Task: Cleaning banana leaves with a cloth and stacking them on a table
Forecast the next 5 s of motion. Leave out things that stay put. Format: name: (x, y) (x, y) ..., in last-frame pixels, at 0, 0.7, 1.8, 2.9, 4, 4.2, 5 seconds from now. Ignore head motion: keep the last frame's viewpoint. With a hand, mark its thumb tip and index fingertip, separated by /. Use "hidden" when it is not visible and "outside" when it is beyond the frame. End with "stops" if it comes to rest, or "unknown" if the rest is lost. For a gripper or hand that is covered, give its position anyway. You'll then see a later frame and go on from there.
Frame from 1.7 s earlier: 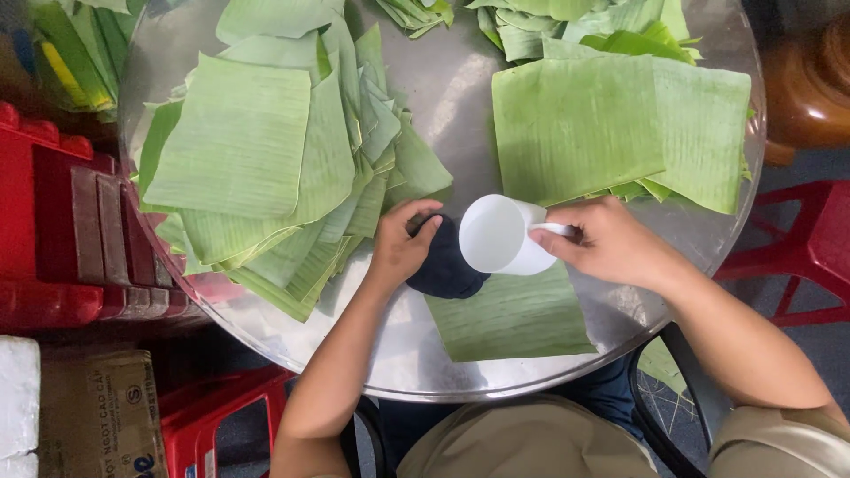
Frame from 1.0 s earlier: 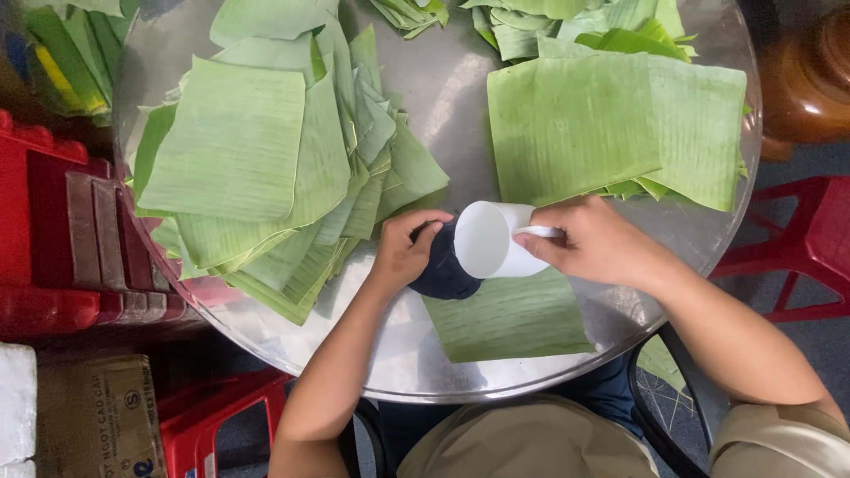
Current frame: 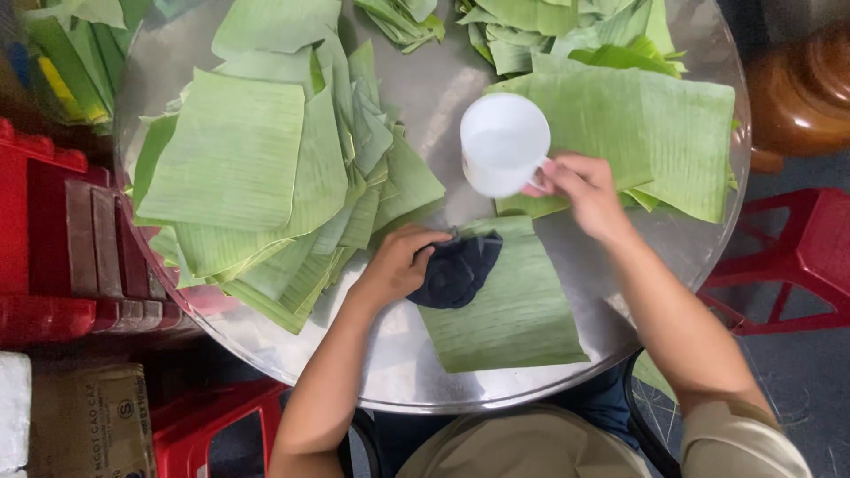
white plastic cup: (505, 143) (441, 59) (446, 68) stops
dark blue cloth: (456, 270) (451, 265) (464, 326) (438, 274) (502, 253) (525, 245) (481, 337)
left hand: (429, 245)/(452, 234) (405, 244)/(438, 226) (390, 299)/(397, 245) (410, 302)/(386, 238) (414, 299)/(394, 233) (402, 296)/(391, 232) (416, 293)/(395, 248)
right hand: (539, 166)/(539, 195) (447, 89)/(447, 106) (470, 359)/(457, 362) (410, 282)/(400, 257) (487, 257)/(474, 226) (509, 244)/(498, 216) (453, 379)/(435, 348)

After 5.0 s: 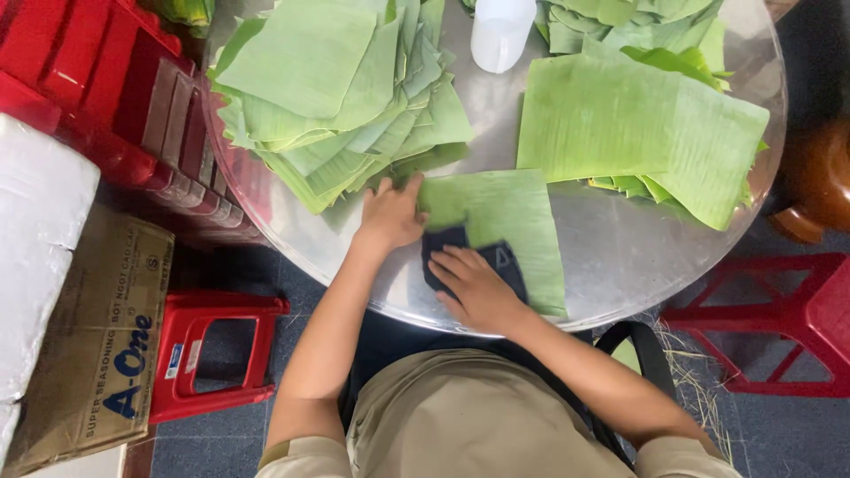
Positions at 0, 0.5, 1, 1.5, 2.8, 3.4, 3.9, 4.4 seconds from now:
dark blue cloth: (471, 266) (509, 319) (461, 206) (487, 204) (470, 273) (585, 252) (678, 270) (478, 230)
square banana leaf piece: (493, 240) (492, 237) (497, 238) (488, 240) (493, 236) (488, 240) (548, 260) (491, 248)
left hand: (426, 218)/(419, 177) (438, 263)/(421, 190) (455, 305)/(430, 229) (457, 309)/(431, 228) (447, 310)/(420, 214) (450, 309)/(458, 297) (446, 229)/(450, 227) (408, 214)/(406, 216)
right hand: (438, 294)/(429, 265) (513, 269)/(494, 300) (434, 230)/(424, 203) (456, 214)/(448, 202) (451, 279)/(448, 262) (606, 242)/(596, 257) (691, 243)/(693, 228) (475, 210)/(475, 198)

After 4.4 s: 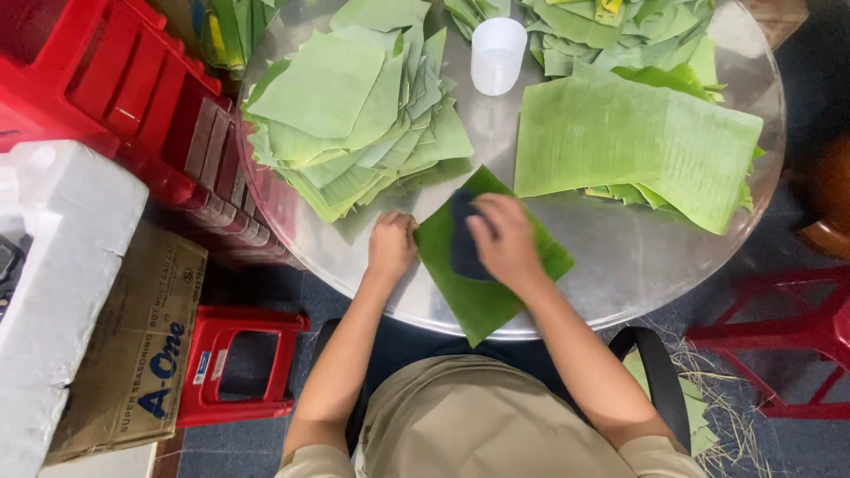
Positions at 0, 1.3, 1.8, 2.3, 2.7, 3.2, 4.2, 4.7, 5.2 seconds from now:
dark blue cloth: (475, 236) (507, 274) (486, 292) (640, 276) (637, 286) (631, 282) (585, 275) (528, 259) (545, 246)
square banana leaf piece: (490, 255) (487, 252) (487, 248) (512, 254) (652, 112) (649, 131) stops
square banana leaf piece: (317, 85) (317, 85) (317, 85) (317, 85) (317, 85) (324, 79) (489, 267) (480, 254) (486, 267)
left hand: (414, 226)/(413, 228) (415, 259)/(412, 246) (422, 254)/(413, 227) (450, 235)/(470, 227) (574, 110)/(569, 86) (388, 93)/(372, 81) (465, 283)/(479, 254) (524, 320)/(557, 294) (434, 290)/(429, 287)
right hand: (472, 217)/(472, 207) (474, 291)/(470, 255) (451, 338)/(444, 293) (660, 260)/(669, 250) (654, 275)/(654, 265) (639, 272)/(641, 256) (656, 269)/(647, 255) (615, 241)/(614, 224) (557, 239)/(562, 218)

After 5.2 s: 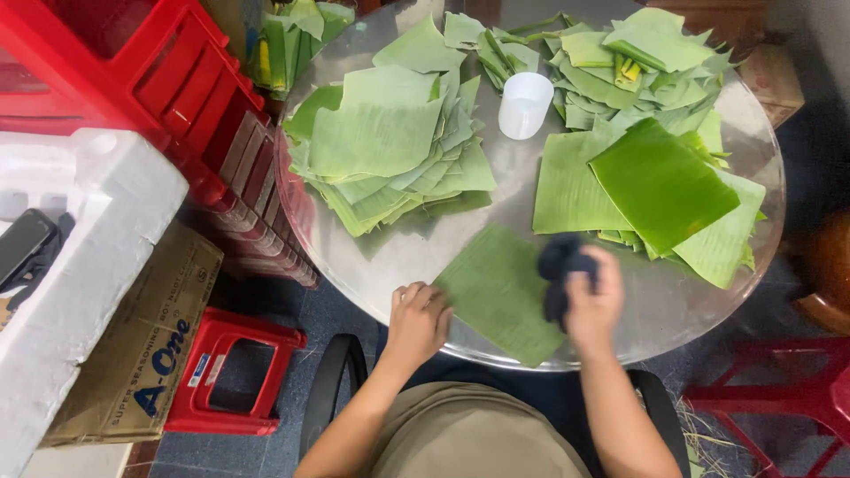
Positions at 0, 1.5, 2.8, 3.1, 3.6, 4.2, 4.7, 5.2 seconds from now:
dark blue cloth: (566, 275) (502, 305) (475, 262) (523, 243) (525, 244) (526, 262) (494, 294) (555, 360)
left hand: (451, 310)/(446, 306) (425, 314)/(432, 290) (463, 318)/(433, 286) (461, 316)/(432, 283) (459, 319)/(431, 285) (461, 322)/(430, 283) (455, 327)/(429, 287) (479, 335)/(440, 281)
right hand: (578, 270)/(584, 250) (490, 327)/(465, 311) (463, 278)/(439, 261) (499, 242)/(487, 226) (505, 243)/(496, 223) (494, 258)/(489, 242) (459, 318)/(444, 306) (526, 375)/(510, 369)

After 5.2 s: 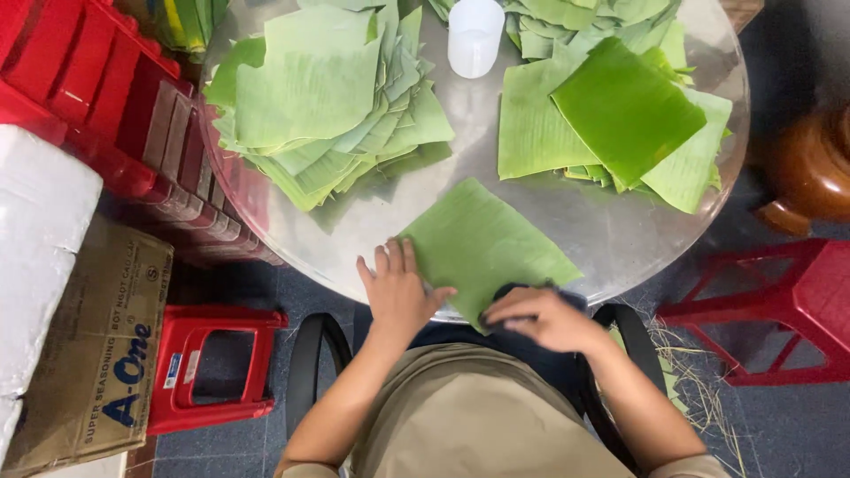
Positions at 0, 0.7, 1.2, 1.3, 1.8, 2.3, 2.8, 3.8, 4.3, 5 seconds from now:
dark blue cloth: (531, 307) (525, 236) (529, 242) (529, 239) (462, 214) (502, 221) (506, 266) (681, 280) (536, 243) (434, 263)
square banana leaf piece: (487, 252) (478, 247) (477, 251) (477, 250) (482, 247) (486, 248) (484, 251) (590, 236) (464, 266) (464, 262)
left hand: (452, 292)/(404, 242) (469, 313)/(428, 253) (468, 315)/(429, 255) (469, 316)/(429, 256) (466, 311)/(422, 247) (466, 312)/(420, 247) (459, 315)/(421, 248) (471, 274)/(511, 258) (393, 229)/(397, 224) (401, 239)/(401, 223)
right hand: (503, 326)/(486, 323) (504, 240)/(500, 222) (509, 261)/(502, 244) (507, 258)/(501, 241) (439, 232)/(429, 216) (465, 235)/(477, 206) (484, 305)/(472, 275) (732, 269)/(695, 254) (534, 234)/(544, 258) (410, 296)/(398, 270)

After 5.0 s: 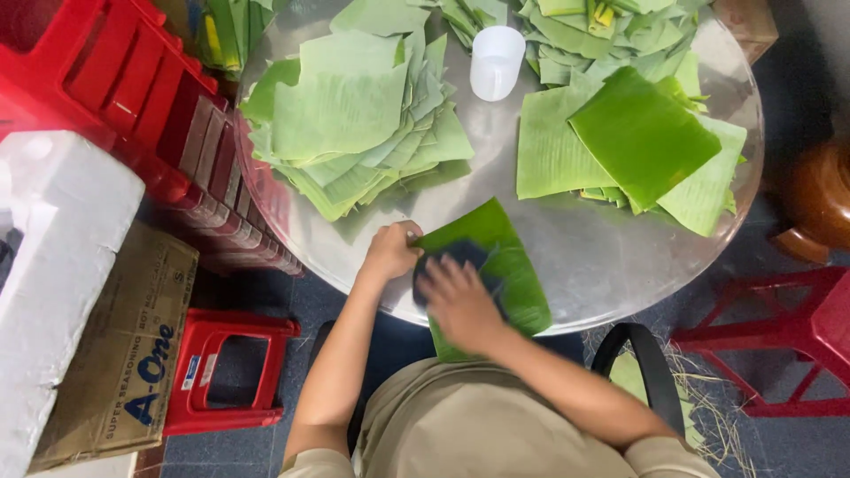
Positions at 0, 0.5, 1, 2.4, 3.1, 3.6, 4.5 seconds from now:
dark blue cloth: (453, 276) (451, 275) (486, 262) (555, 347) (560, 326) (558, 275) (437, 228)
square banana leaf piece: (482, 276) (482, 257) (472, 249) (646, 136) (628, 136) stops
square banana leaf piece: (337, 114) (337, 114) (337, 114) (337, 114) (348, 126) (462, 265) (469, 262)
left hand: (421, 251)/(422, 237) (442, 216)/(441, 219) (432, 210)/(429, 210) (567, 102)/(544, 90) (392, 172)/(394, 164) (482, 335)/(488, 331) (392, 294)/(379, 278)
right hand: (429, 307)/(418, 281) (432, 306)/(422, 288) (464, 297)/(451, 278) (563, 326)/(545, 337) (585, 300)/(570, 291) (587, 260)/(588, 247) (421, 243)/(400, 231)

